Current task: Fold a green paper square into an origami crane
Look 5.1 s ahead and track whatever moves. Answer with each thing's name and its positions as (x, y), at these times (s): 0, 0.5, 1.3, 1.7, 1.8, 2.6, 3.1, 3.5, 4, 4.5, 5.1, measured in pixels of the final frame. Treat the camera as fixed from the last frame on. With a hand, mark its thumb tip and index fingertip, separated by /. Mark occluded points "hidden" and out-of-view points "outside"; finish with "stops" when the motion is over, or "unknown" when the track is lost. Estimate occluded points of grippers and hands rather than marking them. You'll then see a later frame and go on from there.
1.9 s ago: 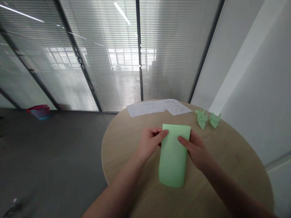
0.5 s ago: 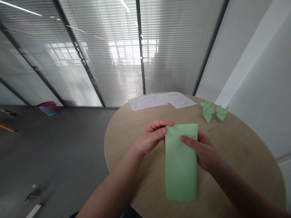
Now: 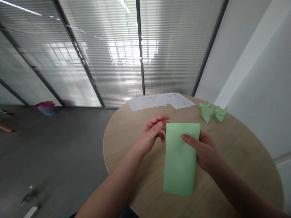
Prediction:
left hand: (164, 124)/(170, 120) (168, 127)/(171, 122) (167, 129)/(171, 126) (169, 129)/(168, 134) (173, 131)/(167, 141) (174, 132)/(164, 143) (174, 132)/(165, 143) (173, 130)/(168, 137) (165, 130)/(172, 127) (167, 129)/(170, 129) (164, 126)/(169, 126)

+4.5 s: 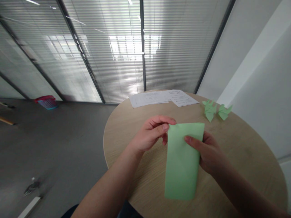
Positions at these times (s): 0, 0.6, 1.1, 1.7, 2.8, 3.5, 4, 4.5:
green paper sheet: (183, 160) (183, 158) (178, 157) (175, 156) (175, 141) (170, 114) (183, 128) (173, 127)
left hand: (170, 126)/(173, 126) (167, 123)/(171, 123) (177, 128)/(175, 138) (176, 125)/(174, 136) (168, 115)/(165, 128) (151, 109)/(152, 126) (171, 128)/(168, 104) (173, 127)/(171, 120)
right hand: (183, 137)/(180, 134) (183, 135)/(180, 132) (183, 132)/(180, 132) (192, 125)/(188, 129) (173, 140)/(172, 125) (188, 124)/(193, 112) (195, 130)/(206, 100) (189, 129)/(196, 108)

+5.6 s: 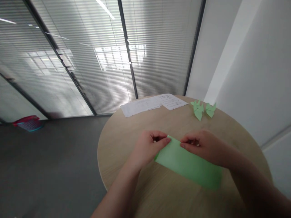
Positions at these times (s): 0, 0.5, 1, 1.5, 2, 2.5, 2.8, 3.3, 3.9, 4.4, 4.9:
green paper sheet: (189, 163) (187, 165) (189, 165) (189, 166) (190, 168) (186, 168) (184, 168) (183, 167) (184, 169) (183, 168) (184, 163)
left hand: (170, 140)/(171, 142) (169, 138)/(170, 141) (170, 138)/(170, 141) (170, 138)/(170, 141) (167, 135)/(168, 137) (186, 175)/(188, 168) (186, 178)/(187, 171) (184, 177)/(188, 170) (181, 206)/(185, 177) (161, 175)/(158, 158) (160, 174)/(158, 158)
right hand: (180, 145)/(181, 152) (177, 144)/(178, 151) (178, 144)/(177, 150) (178, 145)/(178, 151) (176, 144)/(178, 150) (173, 146)/(175, 150) (173, 146)/(174, 150) (173, 145)/(166, 142) (172, 147)/(165, 140) (172, 148)/(165, 140) (180, 180)/(169, 173)

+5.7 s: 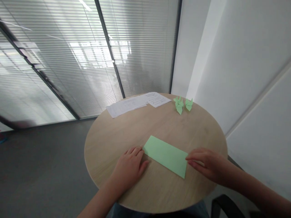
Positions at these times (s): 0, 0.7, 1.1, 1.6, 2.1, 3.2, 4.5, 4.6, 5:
green paper sheet: (166, 156) (166, 152) (165, 152) (153, 156) (153, 150) (154, 177) (163, 141) (162, 139) (163, 134)
left hand: (147, 160)/(145, 155) (149, 142)/(146, 141) (146, 139)/(143, 139) (149, 144)/(142, 143) (142, 133)/(144, 138) (155, 145)/(152, 148) (145, 142)/(143, 144) (141, 139)/(141, 140) (133, 130)/(134, 132)
right hand: (189, 163)/(186, 165) (155, 137)/(152, 130) (153, 139)/(152, 133) (155, 137)/(158, 136) (155, 129)/(154, 127) (155, 143)/(155, 144) (171, 121)/(172, 122) stops

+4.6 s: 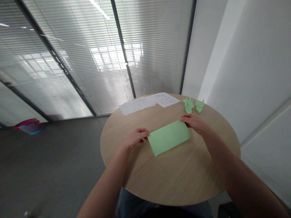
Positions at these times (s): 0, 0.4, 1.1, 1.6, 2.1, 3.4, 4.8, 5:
green paper sheet: (169, 137) (171, 133) (163, 141) (163, 145) (163, 149) (160, 151) (163, 145) (161, 150)
left hand: (149, 135)/(149, 136) (143, 127)/(143, 129) (162, 131)/(160, 137) (164, 135)/(160, 140) (165, 138)/(161, 142) (160, 137)/(160, 140) (156, 145)/(160, 143) (157, 149)/(161, 145)
right hand: (179, 120)/(180, 122) (178, 119)/(180, 121) (171, 128)/(173, 128) (171, 134)/(172, 135) (175, 137)/(174, 138) (168, 135)/(169, 137) (172, 132)/(173, 133) (169, 145)/(169, 147)

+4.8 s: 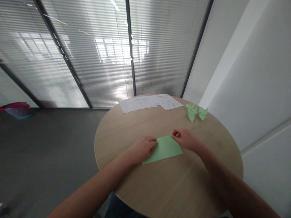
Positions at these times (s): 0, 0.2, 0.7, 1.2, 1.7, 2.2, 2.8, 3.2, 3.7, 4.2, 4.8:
green paper sheet: (162, 150) (160, 155) (162, 162) (161, 162) (163, 162) (165, 161) stops
left hand: (154, 149)/(159, 147) (155, 154)/(160, 149) (157, 159)/(164, 157) (158, 163)/(167, 160) (163, 166)/(167, 164) (167, 167)/(168, 163) stops
right hand: (173, 137)/(174, 138) (169, 151)/(169, 153) (179, 170)/(171, 170) (178, 172)/(174, 175) (179, 168)/(175, 171) (179, 168)/(172, 165) (181, 167)/(171, 163) (183, 168)/(172, 163) stops

